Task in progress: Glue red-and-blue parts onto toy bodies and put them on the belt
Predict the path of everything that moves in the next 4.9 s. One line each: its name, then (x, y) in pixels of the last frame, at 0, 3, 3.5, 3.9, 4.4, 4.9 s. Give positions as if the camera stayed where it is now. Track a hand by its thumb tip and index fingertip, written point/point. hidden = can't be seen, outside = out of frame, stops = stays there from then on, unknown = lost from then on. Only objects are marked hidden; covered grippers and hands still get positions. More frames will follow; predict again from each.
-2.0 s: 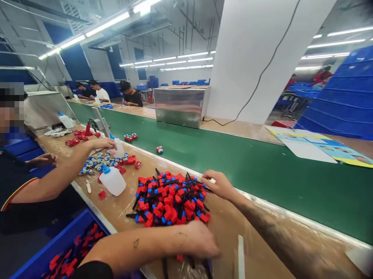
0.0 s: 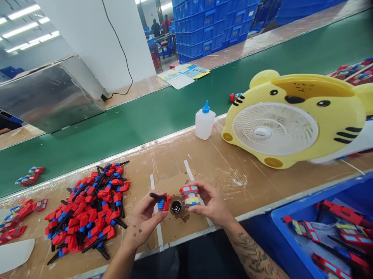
red toy body with white and blue face: (190, 195) (192, 116) stops
red-and-blue part with black rod: (163, 202) (188, 115) stops
red toy body with white and blue face: hidden hidden (69, 171) (94, 155) (197, 177) (194, 186)
red-and-blue part with black rod: hidden (162, 194) (165, 201) (167, 207) (171, 218) (174, 211)
left hand: (164, 210)/(164, 194) (146, 209)/(144, 207) unknown
right hand: (189, 212)/(188, 186) (91, 171)/(100, 172) (56, 177)/(56, 174) (62, 168)/(64, 163) (193, 181)/(190, 170) (197, 198)/(193, 177)

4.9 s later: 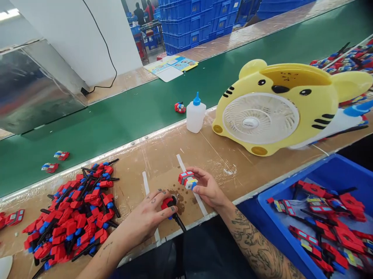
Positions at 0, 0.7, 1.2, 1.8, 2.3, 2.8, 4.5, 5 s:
red toy body with white and blue face: (188, 180) (160, 183) (171, 142) (178, 112) stops
red-and-blue part with black rod: (170, 206) (148, 176) (148, 121) (171, 111) stops
red toy body with white and blue face: (61, 156) (61, 156) (61, 156) (61, 156) (98, 139) (174, 159) (163, 145) (164, 129)
red-and-blue part with black rod: hidden hidden hidden hidden (128, 161) (140, 172) (157, 138) (160, 125)
left hand: (161, 210)/(177, 209) (162, 186)/(146, 169) (148, 131)/(144, 125) (110, 158)/(109, 157) (102, 167)/(104, 166) (126, 183)/(135, 175) (163, 142)/(156, 136) unknown
right hand: (192, 191)/(187, 171) (162, 188)/(153, 175) (164, 173)/(167, 159) (75, 142)/(69, 140) (86, 145)/(83, 142) (171, 159)/(165, 153) (159, 158)/(164, 134) (111, 137)/(106, 132)

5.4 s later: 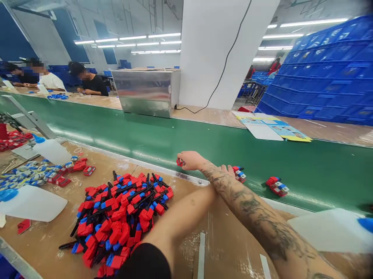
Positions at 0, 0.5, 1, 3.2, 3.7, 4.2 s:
red toy body with white and blue face: (181, 161) (278, 256) outside hidden hidden (250, 187)
red-and-blue part with black rod: hidden hidden outside hidden hidden (252, 178)
right hand: (185, 165)/(181, 162) (271, 270)/(264, 233) outside (261, 230)/(281, 218) unknown

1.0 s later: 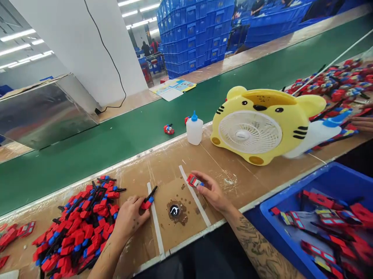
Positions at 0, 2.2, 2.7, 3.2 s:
red toy body with white and blue face: (195, 182) hidden hidden (157, 139)
red-and-blue part with black rod: (147, 202) hidden hidden (155, 133)
right hand: (196, 187)/(192, 173) (165, 157)/(172, 144) unknown

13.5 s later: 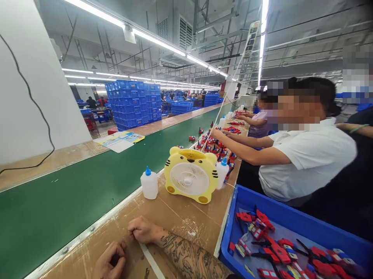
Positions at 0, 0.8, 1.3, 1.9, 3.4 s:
red toy body with white and blue face: hidden outside (7, 273) (123, 259) (136, 252)
left hand: (123, 253)/(119, 260) outside/(98, 267) outside unknown
right hand: (136, 231)/(133, 238) (117, 233)/(119, 232) outside (122, 250)/(117, 240) (131, 265)/(128, 244)

